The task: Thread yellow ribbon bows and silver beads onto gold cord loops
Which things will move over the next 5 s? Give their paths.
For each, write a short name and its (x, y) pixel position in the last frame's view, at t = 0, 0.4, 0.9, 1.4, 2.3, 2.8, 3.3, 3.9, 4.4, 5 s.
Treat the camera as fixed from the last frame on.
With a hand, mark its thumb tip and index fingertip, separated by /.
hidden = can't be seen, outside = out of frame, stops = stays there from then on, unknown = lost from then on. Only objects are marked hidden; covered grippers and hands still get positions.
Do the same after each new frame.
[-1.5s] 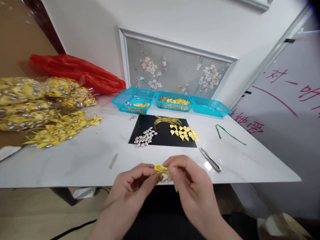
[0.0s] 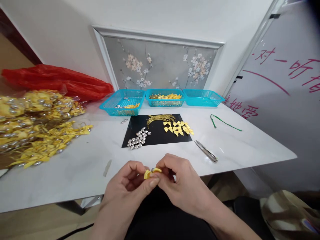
yellow bow with silver bead and gold loop: (153, 173) (153, 176) (157, 176) (157, 180) (168, 145) (174, 155) (177, 151) (183, 148) (183, 146) (182, 145)
metal thread snips: (207, 151) (207, 151) hidden hidden (192, 148) (194, 151) (195, 149) (197, 143) (202, 139) (205, 140)
left hand: (156, 175)/(147, 177) (155, 176)/(144, 178) (159, 177)/(150, 180) (158, 171)/(155, 167) (170, 141)/(168, 140) (171, 153)/(168, 148) (178, 149)/(175, 148) (184, 144)/(182, 144) (185, 142)/(182, 142) (183, 142)/(180, 142)
right hand: (153, 173)/(159, 180) (169, 155)/(161, 143) (184, 145)/(180, 126) (191, 141)/(186, 132) (195, 152)/(187, 156) (192, 157)/(183, 152) (190, 154)/(182, 150) (191, 148)/(184, 147) (193, 146)/(186, 145) (193, 147)/(186, 149)

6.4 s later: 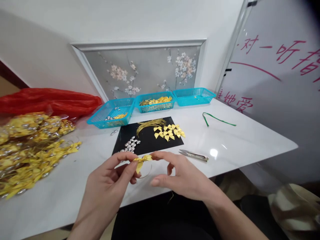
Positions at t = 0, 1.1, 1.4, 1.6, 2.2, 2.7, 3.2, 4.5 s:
yellow bow with silver bead and gold loop: (142, 162) (146, 173) (146, 175) (145, 175) (139, 178) (143, 175) (135, 183) (136, 191)
needle with yellow thread: hidden (172, 198) (169, 201) (169, 202) hidden hidden (166, 203) hidden
left hand: (139, 159)/(137, 159) (144, 173)/(142, 169) (129, 169)/(135, 165) (136, 180)/(137, 169) (139, 177)/(141, 179) (137, 179)/(138, 182) (131, 182)/(134, 179) (129, 191)/(134, 196)
right hand: (153, 174)/(151, 154) (156, 168)/(150, 168) (153, 168)/(152, 176) (152, 169)/(150, 177) (152, 182)/(143, 192) (154, 180)/(154, 170) (147, 175)/(145, 178) (139, 178)/(141, 192)

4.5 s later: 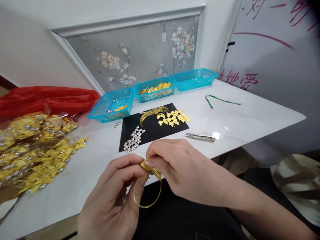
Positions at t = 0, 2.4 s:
yellow bow with silver bead and gold loop: (150, 171) (143, 179)
left hand: (141, 173)/(148, 176) (131, 183)/(134, 185)
right hand: (150, 160)/(155, 172) (155, 167)/(146, 179)

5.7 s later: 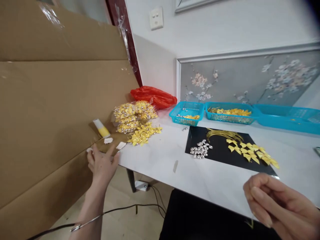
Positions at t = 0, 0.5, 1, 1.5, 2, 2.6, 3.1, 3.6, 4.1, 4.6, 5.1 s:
needle with yellow thread: (250, 222) (245, 217) (286, 179) (284, 179) (277, 172) (258, 167) (271, 179) (260, 174) (266, 175) (289, 181) (310, 173)
left hand: (119, 152)/(114, 144) (128, 146)/(125, 142) (192, 150)/(196, 155) (276, 196)/(265, 189) (251, 170)/(242, 183) (247, 167)/(232, 168) (270, 189)/(270, 197) (254, 177)/(239, 180) (252, 178)/(234, 175) (259, 189)/(243, 184) (267, 185)/(256, 183)
right hand: (249, 185)/(253, 203) (240, 178)/(243, 191) (295, 141)/(284, 149) (315, 142)/(302, 148) (310, 149)/(296, 155) (284, 170)/(270, 168) (282, 160)/(268, 157) (276, 164)/(264, 164) (284, 166)/(271, 165) (317, 168)/(303, 167) outside/(307, 171)

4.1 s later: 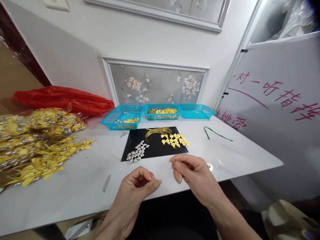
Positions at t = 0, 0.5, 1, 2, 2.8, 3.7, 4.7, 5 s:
yellow ribbon bow: (183, 141) (183, 141) (183, 141) (180, 146) (161, 176) (153, 173) (160, 184) (161, 186)
needle with yellow thread: (167, 172) (180, 170) (192, 157) hidden (174, 174) (160, 171) (167, 195) hidden
left hand: (161, 179)/(151, 183) (166, 186)/(158, 188) (174, 177)/(169, 179) (163, 158)/(165, 162) (162, 173)/(158, 170) (151, 180)/(150, 171) (156, 183)/(154, 182) (156, 184)/(156, 184)
right hand: (173, 161)/(169, 162) (187, 155)/(184, 156) (196, 153)/(192, 156) (185, 146)/(184, 151) (179, 172)/(175, 174) (171, 175)/(161, 177) (170, 181)/(160, 187) (170, 182)/(159, 186)

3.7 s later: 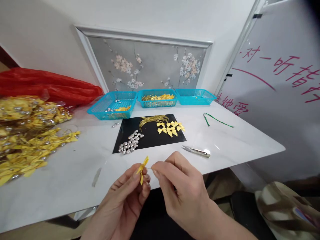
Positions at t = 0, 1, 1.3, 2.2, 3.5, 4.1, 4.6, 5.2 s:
yellow ribbon bow: (143, 168) (145, 186) (145, 188) (145, 192) (142, 195) (145, 195) (140, 183) (142, 183)
needle with yellow thread: (150, 169) (158, 196) hidden hidden hidden hidden hidden (152, 201)
left hand: (141, 176)/(140, 166) (143, 185)/(142, 182) (143, 186)/(145, 183) (143, 188)/(146, 190) (144, 190)/(145, 191) (146, 189)/(149, 188) (143, 188)/(147, 181) (141, 183)/(142, 182)
right hand: (163, 173)/(150, 175) (161, 178)/(149, 187) (162, 180)/(147, 187) (162, 183)/(147, 192) (160, 184)/(149, 199) (160, 182)/(150, 189) (147, 193)/(131, 198) (168, 189)/(164, 199)

